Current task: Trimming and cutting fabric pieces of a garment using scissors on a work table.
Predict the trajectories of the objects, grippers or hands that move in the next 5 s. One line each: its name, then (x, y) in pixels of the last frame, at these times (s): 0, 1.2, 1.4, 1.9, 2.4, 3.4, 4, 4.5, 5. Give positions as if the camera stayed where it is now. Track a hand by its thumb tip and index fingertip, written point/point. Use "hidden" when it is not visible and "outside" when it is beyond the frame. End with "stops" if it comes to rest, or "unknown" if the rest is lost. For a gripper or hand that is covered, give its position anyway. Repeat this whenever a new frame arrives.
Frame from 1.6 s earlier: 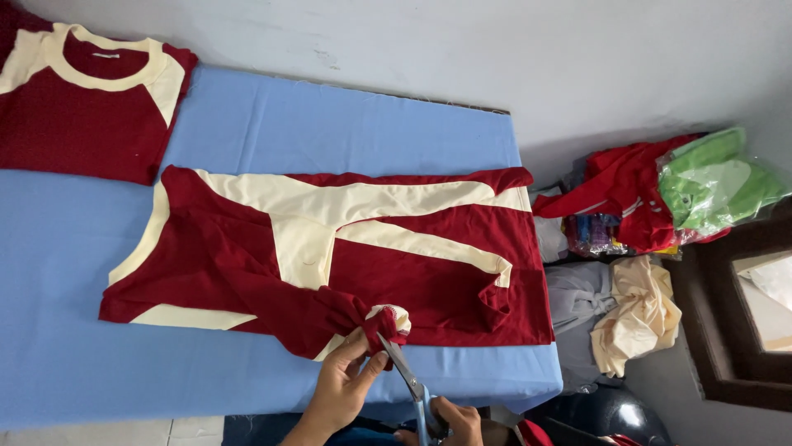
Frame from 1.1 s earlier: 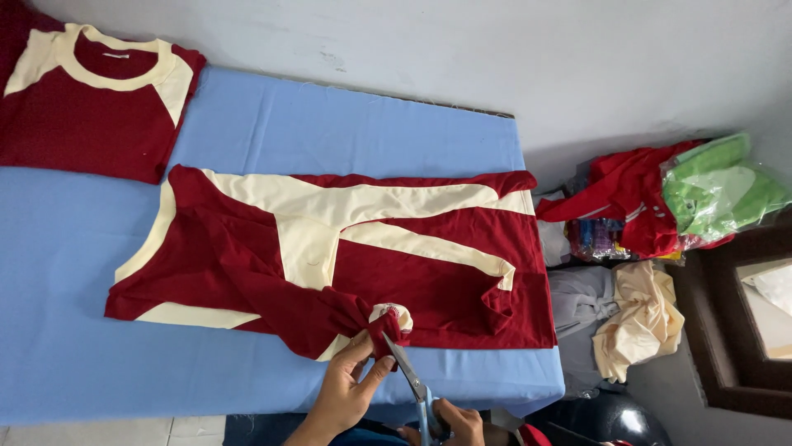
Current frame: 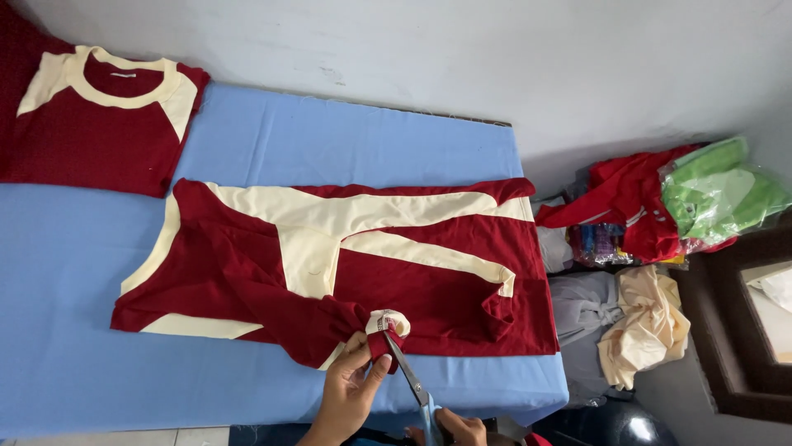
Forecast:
left hand: (389, 357)/(399, 348) (391, 359)/(401, 346) (392, 358)/(399, 360) (389, 359)/(398, 334) (390, 362)/(399, 336) (390, 361)/(392, 327) (390, 360)/(398, 335) (391, 362)/(396, 333) (394, 362)/(402, 339)

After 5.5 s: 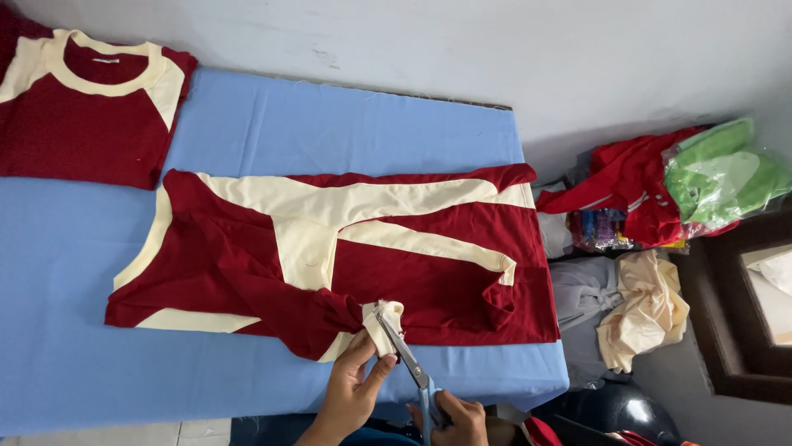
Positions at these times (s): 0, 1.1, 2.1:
left hand: (393, 355)/(397, 323) (398, 356)/(398, 319) (367, 331)/(365, 306)
right hand: (407, 408)/(437, 418) (404, 410)/(437, 411) (456, 407)/(444, 391)

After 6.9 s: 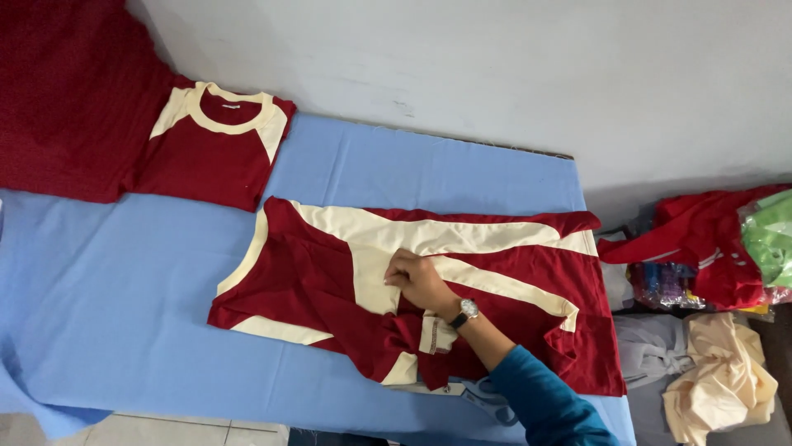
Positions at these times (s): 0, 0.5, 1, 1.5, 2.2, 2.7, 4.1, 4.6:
maroon and cream long-sleeved shirt: (415, 297) (415, 297) (415, 297) (410, 289) (424, 299) (433, 300) (436, 288) (447, 280)
right hand: (384, 281)/(387, 281) (653, 396)/(646, 398) unknown

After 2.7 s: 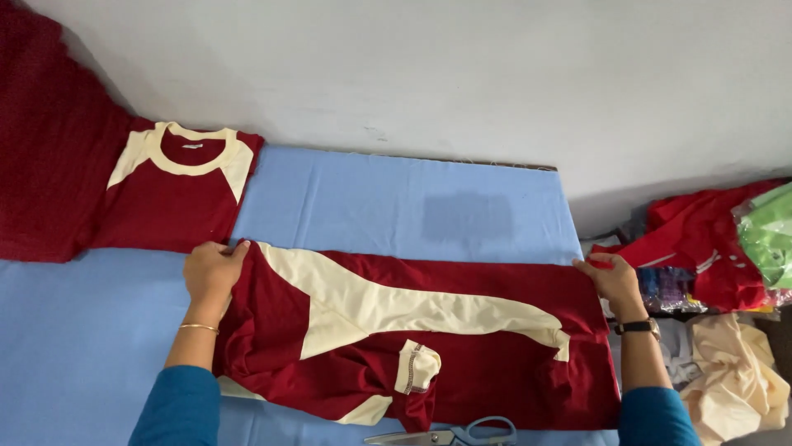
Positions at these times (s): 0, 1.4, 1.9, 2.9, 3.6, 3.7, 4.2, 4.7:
maroon and cream long-sleeved shirt: (413, 338) (410, 333) (421, 324) (409, 323) (396, 336) (402, 342) stops
left hand: (245, 247)/(231, 256) (282, 262)/(276, 246) (491, 361)/(488, 358) (537, 353)/(539, 359) (479, 363)/(488, 344) (408, 324)/(408, 296) (264, 320)/(243, 286) (282, 270)/(242, 248)
right hand: (573, 262)/(589, 259) (600, 303)/(616, 285) (549, 395)/(559, 377) (579, 397)/(587, 382) (600, 358)/(614, 341) (562, 362)/(584, 332) (563, 335)/(585, 305) (532, 286)/(567, 263)

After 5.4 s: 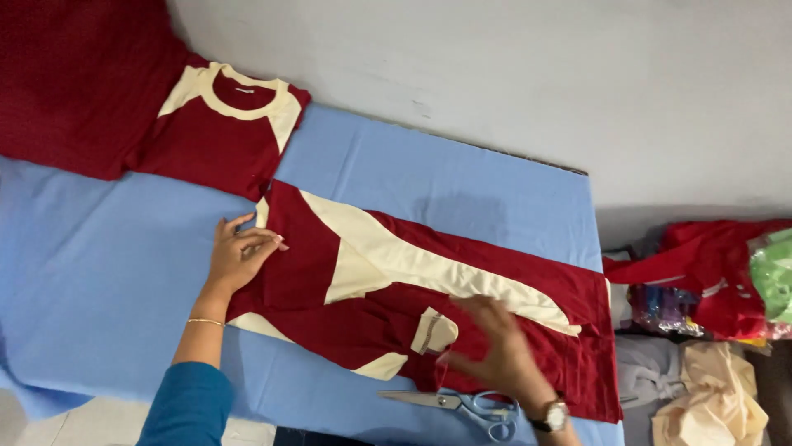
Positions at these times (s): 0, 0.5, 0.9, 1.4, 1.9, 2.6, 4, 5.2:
left hand: (278, 239)/(284, 250) (277, 234)/(280, 251) (284, 243)/(281, 251) (278, 240)/(274, 247) (279, 238)/(274, 245) (280, 239)/(276, 249) (277, 238)/(275, 247) (296, 226)/(290, 233)
right hand: (451, 353)/(459, 310) (541, 323)/(540, 322) (477, 329)/(499, 341) (511, 313)/(520, 328) (571, 319)/(571, 339) (522, 329)/(536, 329) (560, 340)/(551, 342) (551, 336)/(583, 290)

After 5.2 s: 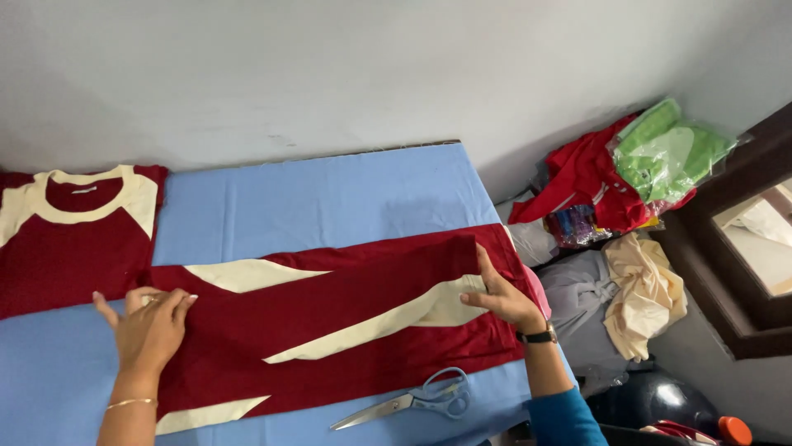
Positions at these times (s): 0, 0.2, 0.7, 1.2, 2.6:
left hand: (190, 305)/(189, 313) (196, 294)/(192, 307) (331, 365)/(314, 338) (306, 364)/(305, 371) (211, 297)/(206, 300)
right hand: (461, 302)/(477, 248) (455, 298)/(468, 247) (451, 277)/(465, 278) (469, 292)/(467, 259) (511, 244)/(511, 240)

